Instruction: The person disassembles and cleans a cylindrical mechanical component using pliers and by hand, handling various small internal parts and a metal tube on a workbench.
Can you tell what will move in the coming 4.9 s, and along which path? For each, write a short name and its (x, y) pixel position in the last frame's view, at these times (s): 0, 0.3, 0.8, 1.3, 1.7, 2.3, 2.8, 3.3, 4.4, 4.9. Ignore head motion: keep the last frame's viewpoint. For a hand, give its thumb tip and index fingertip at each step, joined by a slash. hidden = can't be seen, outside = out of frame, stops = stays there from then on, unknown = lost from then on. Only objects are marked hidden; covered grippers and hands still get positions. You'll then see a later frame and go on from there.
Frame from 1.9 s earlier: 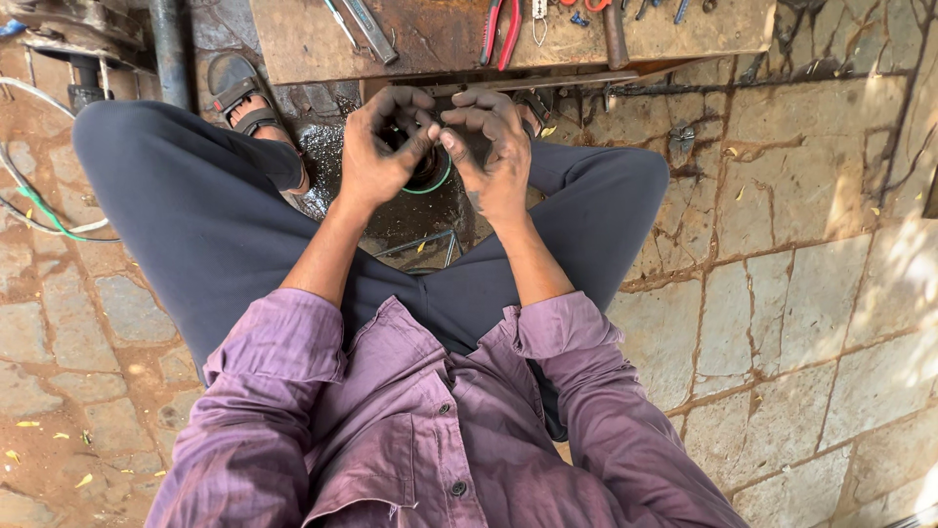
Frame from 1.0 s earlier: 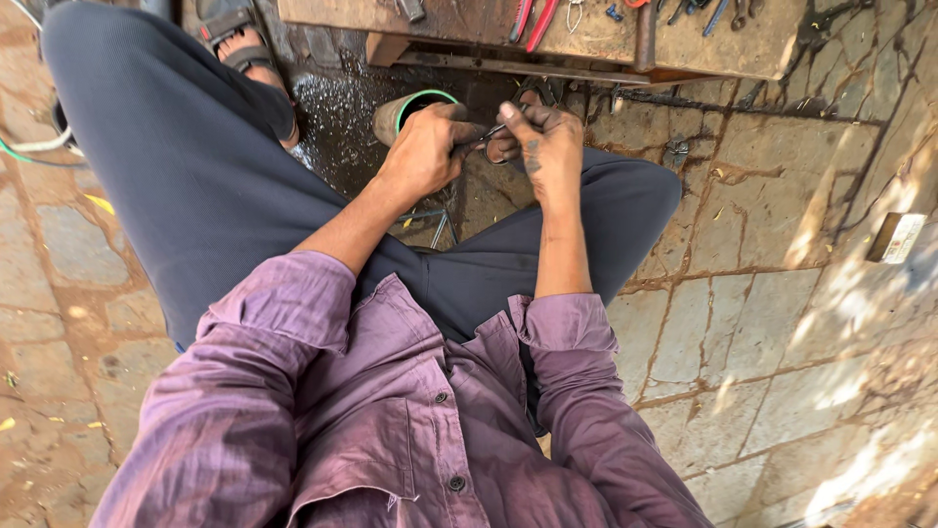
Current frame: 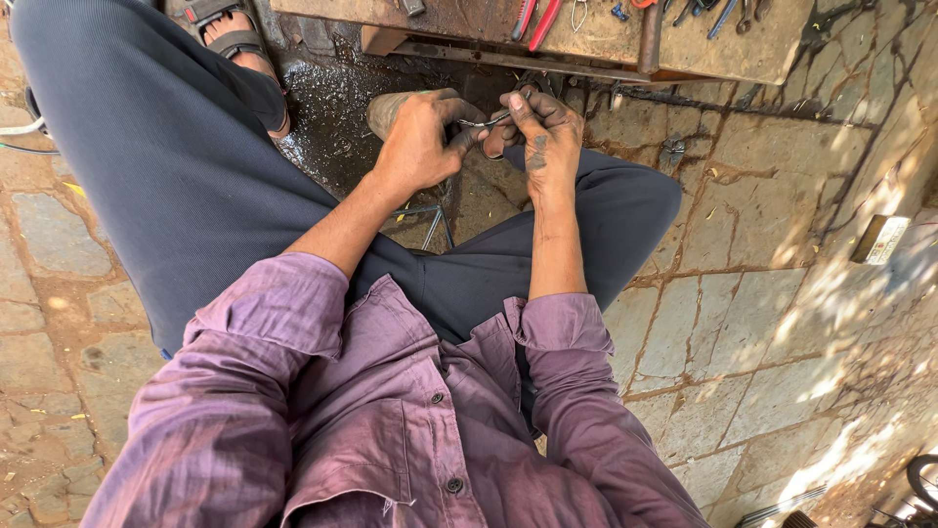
thin black lead wire: (488, 122) (494, 118) (494, 117) (498, 117) (495, 117) (487, 125) (476, 145) (471, 149) (473, 153) (469, 159)
left hand: (481, 135)/(480, 120) (480, 130)/(479, 113) (479, 132)/(475, 120) (481, 131)/(481, 117) (475, 133)/(471, 116) (468, 137)/(469, 122) (447, 146)/(459, 128) (449, 151)/(456, 134) (449, 148)/(466, 139) (448, 151)/(461, 142)
right hand: (514, 98)/(509, 103) (506, 102)/(504, 98) (499, 101)/(496, 105) (501, 98)/(498, 107) (498, 100)/(495, 108) (504, 104)/(499, 101) (489, 143)/(490, 128) (482, 164)/(483, 154) (485, 157)/(485, 156) (478, 163)/(482, 155)

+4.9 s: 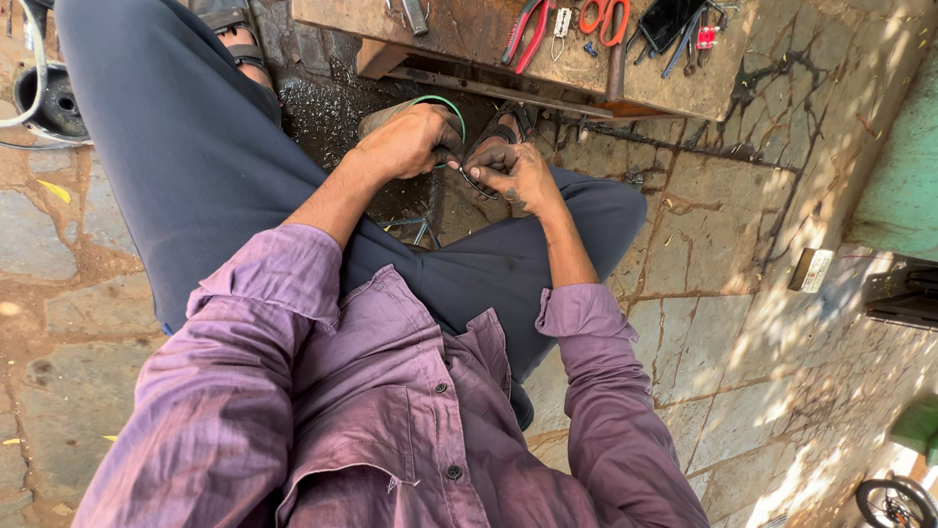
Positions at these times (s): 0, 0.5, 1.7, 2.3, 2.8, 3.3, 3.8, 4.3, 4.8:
thin black lead wire: (462, 170) (462, 171) (460, 177) (460, 166) (478, 150) (492, 130) (487, 135) (498, 133) (490, 152)
left hand: (443, 161)/(456, 154) (441, 165)/(458, 153) (440, 168)/(456, 156) (431, 159)/(455, 151) (457, 152)/(459, 140) (464, 136)/(459, 134) (462, 143)/(456, 139) (477, 149)/(472, 143) (460, 175)/(479, 147)
right hand: (470, 173)/(473, 168) (472, 178)/(477, 177) (471, 184)/(473, 178) (470, 161)/(470, 171) (543, 133)/(517, 128) (509, 138)/(507, 120) (510, 129)/(502, 123) (525, 119)/(504, 124) (503, 135)/(500, 162)

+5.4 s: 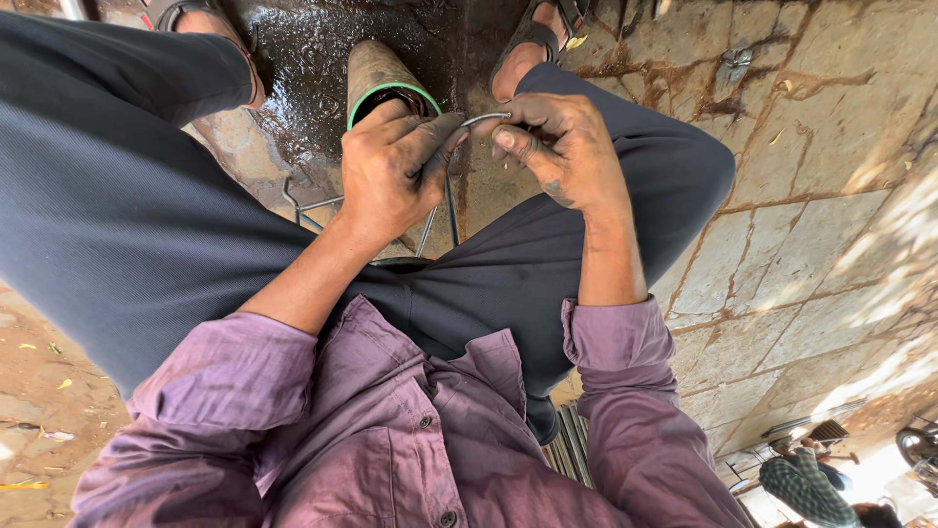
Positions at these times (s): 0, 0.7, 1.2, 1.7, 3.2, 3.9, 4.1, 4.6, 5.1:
metal tube with green rim: (385, 88) (385, 88) (385, 88) (385, 88) (385, 88) (421, 93) (421, 107) (381, 90) (237, 4)
thin black lead wire: (481, 117) (481, 113) (473, 131) (449, 96) (449, 72) (449, 72) (449, 72) (400, 96) outside
left hand: (451, 140)/(455, 114) (454, 139)/(454, 115) (452, 148)/(450, 129) (436, 118)/(430, 124) (382, 115)/(360, 40) (387, 92)/(363, 108) (388, 117)/(361, 121) (366, 115)/(355, 114) (237, 29)/(229, 27)
right hand: (493, 135)/(486, 128) (487, 136)/(494, 117) (480, 130)/(492, 119) (539, 60)/(534, 49) (587, 78)/(582, 56) (455, 101)/(478, 120) (449, 106)/(487, 107) (426, 93)/(452, 57) outside

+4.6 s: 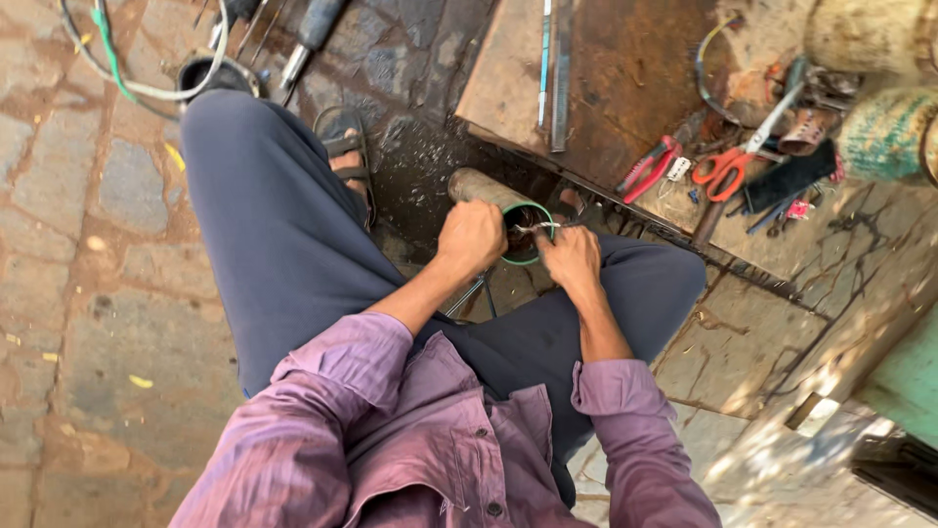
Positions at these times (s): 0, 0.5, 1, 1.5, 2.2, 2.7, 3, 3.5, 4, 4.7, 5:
metal tube with green rim: (506, 214) (462, 143) (404, 69) outside outside outside (332, 42) stops
thin black lead wire: (554, 224) (549, 102) hidden hidden outside outside outside stops
left hand: (495, 224)/(486, 221) (473, 157)/(466, 154) (421, 91)/(417, 104) outside outside outside (177, 24)/(220, 76) (291, 94)/(307, 104) (555, 171)/(560, 202) (606, 187)/(600, 181) (627, 186)/(621, 192)
right hand: (535, 227)/(555, 213) (516, 143)/(548, 148) (460, 55)/(477, 46) (508, 112)/(515, 111) (549, 204)/(553, 204) (558, 202)/(560, 197) (557, 201)/(565, 193) (572, 215)/(579, 203) (560, 218)/(566, 213) (557, 214)/(559, 211) (552, 211)/(554, 206)

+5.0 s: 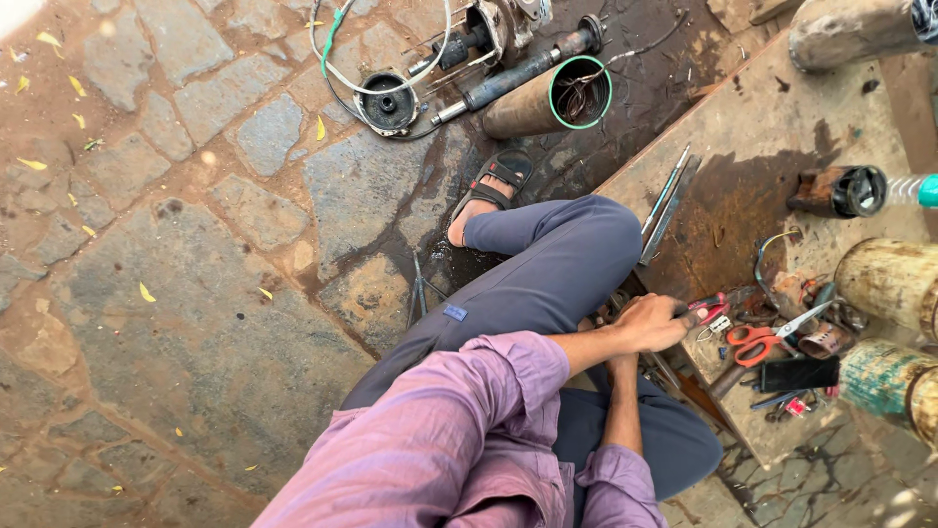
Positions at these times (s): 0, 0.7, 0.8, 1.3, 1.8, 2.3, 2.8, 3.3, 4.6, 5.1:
flat metal file: (670, 208) (670, 208) (670, 208) (670, 208) (670, 208) (670, 208) (647, 193) (698, 210) (816, 324) (824, 326)
thin teal hacksaw blade: (664, 197) (664, 197) (664, 197) (664, 197) (664, 197) (664, 197) (664, 197) (634, 155) (751, 316) (754, 315)
curved scrap of cable: (759, 267) (759, 267) (759, 267) (759, 267) (759, 267) (759, 267) (759, 267) (759, 267) (759, 267) (738, 240)
left hand: (702, 316)/(685, 320) (705, 326)/(686, 330) (703, 343)/(685, 343) (675, 284)/(650, 305) (678, 292)/(650, 314) (666, 152)/(667, 192) (668, 143)/(636, 163) (600, 188)/(586, 166) (736, 322)/(714, 306) (626, 306)/(607, 293)
right hand: (602, 310)/(602, 308) (566, 288)/(567, 285) (567, 289)/(568, 285) (573, 309)/(574, 303) (580, 304)/(597, 296) (637, 284)/(637, 285) (590, 243)/(606, 243) (643, 255)/(636, 251) (721, 347)/(722, 349) (717, 282)/(734, 280)

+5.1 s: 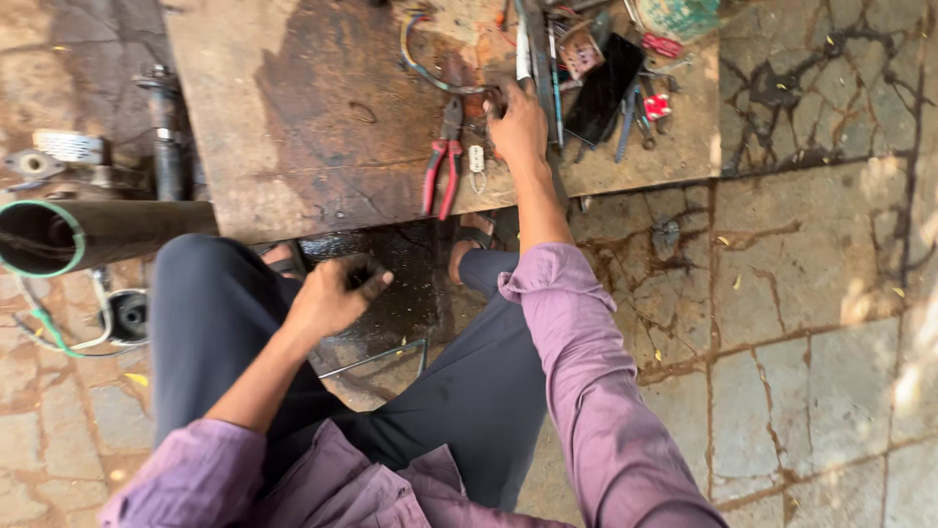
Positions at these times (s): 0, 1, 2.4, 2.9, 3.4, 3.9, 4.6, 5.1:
curved scrap of cable: (425, 73) (186, 182) (295, 145) stops
short dark cylindrical part: hidden outside (271, 19) (205, 143) (277, 168) (208, 184) stops
left hand: (386, 275)/(374, 275) (378, 236)/(359, 236) (417, 205)/(415, 212) (373, 223)/(382, 213) (379, 218)/(389, 215) (383, 221)/(391, 222) (410, 206)/(407, 212) (413, 198)/(414, 204)
right hand: (489, 105)/(498, 83) (155, 161)/(152, 128) (269, 37)/(282, 34) (234, 177)/(200, 108) (281, 196)/(277, 143) (178, 128)/(181, 123) outside outside

